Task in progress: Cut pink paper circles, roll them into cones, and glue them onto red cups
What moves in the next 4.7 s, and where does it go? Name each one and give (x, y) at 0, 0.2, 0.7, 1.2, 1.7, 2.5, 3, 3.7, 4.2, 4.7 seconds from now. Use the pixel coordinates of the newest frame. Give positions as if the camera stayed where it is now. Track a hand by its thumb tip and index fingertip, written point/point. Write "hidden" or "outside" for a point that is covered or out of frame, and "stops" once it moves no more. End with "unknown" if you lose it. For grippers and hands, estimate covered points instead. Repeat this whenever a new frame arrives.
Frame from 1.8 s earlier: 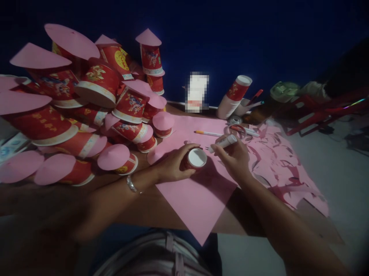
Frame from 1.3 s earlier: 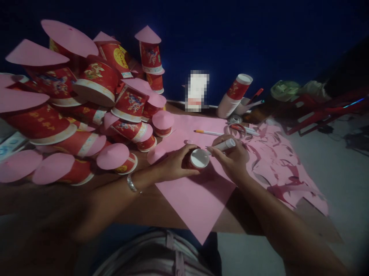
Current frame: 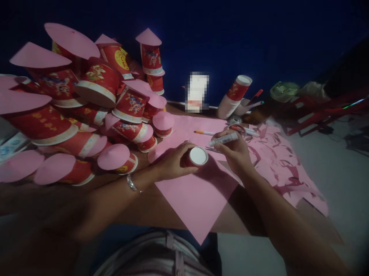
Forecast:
white glue tube: (225, 140) (222, 143) (220, 144) (222, 143) (224, 140) (225, 137) (226, 137) (230, 134) (222, 143) (220, 143)
left hand: (197, 170)/(198, 147) (197, 169)/(198, 148) (196, 170)/(198, 148) (196, 169)/(199, 148) (197, 170)/(199, 147) (198, 169)/(196, 143) (203, 173)/(194, 144) (201, 170)/(199, 148) (199, 171)/(199, 149) (198, 171)/(199, 148)
right hand: (213, 145)/(219, 137) (212, 149)/(217, 141) (211, 151)/(213, 145) (211, 149)/(214, 144) (212, 147)/(218, 140) (220, 136)/(221, 137) (221, 137)/(224, 137) (221, 138)/(224, 134) (211, 149)/(213, 144) (208, 149)/(210, 147)

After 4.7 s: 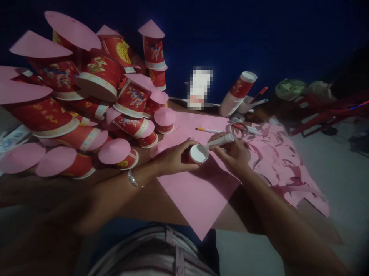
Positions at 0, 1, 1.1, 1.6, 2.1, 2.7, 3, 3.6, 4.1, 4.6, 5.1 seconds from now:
white glue tube: (222, 140) (221, 145) (221, 145) (221, 140) (225, 138) (224, 137) (217, 137) (228, 131) (229, 135) (224, 133) (219, 133)
left hand: (199, 168)/(200, 145) (198, 168)/(200, 145) (198, 168)/(200, 145) (199, 167)/(201, 146) (200, 172)/(201, 146) (203, 170)/(202, 148) (202, 170)/(203, 147) (201, 169)/(200, 139) (211, 146)/(210, 119) (220, 137)/(222, 133) (220, 133)/(209, 136)
right hand: (209, 146)/(212, 144) (210, 148)/(210, 144) (210, 149)/(210, 145) (210, 144)/(212, 142) (212, 144)/(214, 143) (212, 143)/(213, 142) (207, 143)/(207, 144) (221, 133)/(223, 132) (227, 136)/(225, 136) (238, 135)/(228, 130) (224, 140)/(224, 128)

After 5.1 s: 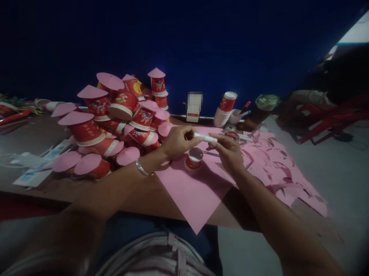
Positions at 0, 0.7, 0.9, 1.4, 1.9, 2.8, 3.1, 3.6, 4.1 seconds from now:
white glue tube: (205, 138) (218, 136) (215, 137) (214, 137) (220, 135) (206, 144) (206, 146) (204, 146) (203, 145)
left hand: (204, 137)/(197, 140) (187, 115)/(195, 102) (188, 112)/(196, 99) (190, 112)/(196, 100) (185, 120)/(190, 112) (204, 148)/(205, 144) (206, 148)/(207, 144) (203, 148)/(203, 145) (203, 148)/(204, 145)
right hand: (209, 143)/(210, 134) (223, 132)/(224, 137) (220, 134)/(219, 138) (219, 134)/(218, 138) (225, 131)/(223, 134) (213, 144)/(209, 139) (214, 144)/(210, 142) (212, 144)/(211, 141) (213, 144)/(208, 143)

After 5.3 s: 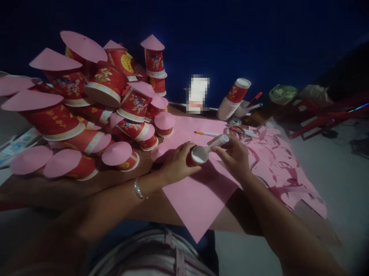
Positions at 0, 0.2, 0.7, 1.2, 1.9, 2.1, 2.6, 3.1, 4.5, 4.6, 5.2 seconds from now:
white glue tube: (218, 143) (218, 142) (218, 147) (218, 144) (225, 137) (223, 139) (213, 144) (215, 140) (218, 142) (222, 141) (219, 145)
left hand: (198, 167)/(196, 145) (199, 167)/(195, 145) (196, 163)/(193, 145) (198, 164)/(193, 145) (199, 169)/(197, 146) (199, 171)/(203, 148) (200, 172)/(206, 155) (202, 171)/(204, 159) (202, 171)/(199, 149) (201, 171)/(198, 147) (197, 168)/(196, 146)
right hand: (210, 146)/(213, 144) (211, 145)/(214, 143) (210, 150)/(212, 148) (211, 147)/(212, 147) (219, 138)/(223, 137) (217, 141)/(221, 138) (206, 148)/(205, 146) (206, 143)/(206, 142) (211, 146)/(214, 144) (212, 145)/(216, 142) (210, 148)/(214, 145)

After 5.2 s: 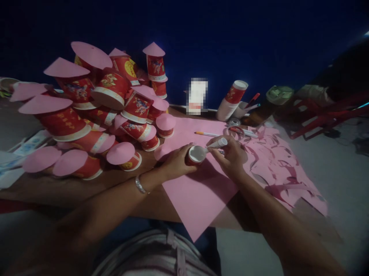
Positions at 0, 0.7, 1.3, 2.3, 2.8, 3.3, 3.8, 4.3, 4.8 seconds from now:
right hand: (209, 147)/(213, 144) (209, 148)/(213, 145) (209, 146)/(214, 144) (216, 139)/(222, 138) (210, 147)/(213, 146) (214, 141)/(220, 139) (210, 145)/(214, 144) (211, 148)/(213, 146) (211, 145)/(215, 142)

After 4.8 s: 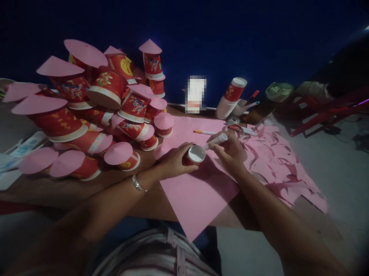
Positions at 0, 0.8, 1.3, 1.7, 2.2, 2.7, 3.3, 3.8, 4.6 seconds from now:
white glue tube: (219, 140) (218, 140) (218, 140) (217, 140) (219, 140) (211, 154) (219, 143) (217, 142) (216, 138)
left hand: (198, 167)/(198, 146) (198, 168)/(197, 145) (199, 168)/(196, 145) (198, 168)/(196, 145) (196, 163)/(192, 145) (191, 162)/(192, 146) (194, 164)/(196, 146) (199, 171)/(196, 145) (196, 167)/(195, 146)
right hand: (209, 144)/(214, 141) (209, 142)/(214, 140) (209, 143)/(213, 142) (207, 144)/(212, 141) (210, 142)/(216, 139) (206, 156)/(206, 152) (210, 146)/(214, 143) (207, 145)/(211, 145) (207, 141)/(211, 138)

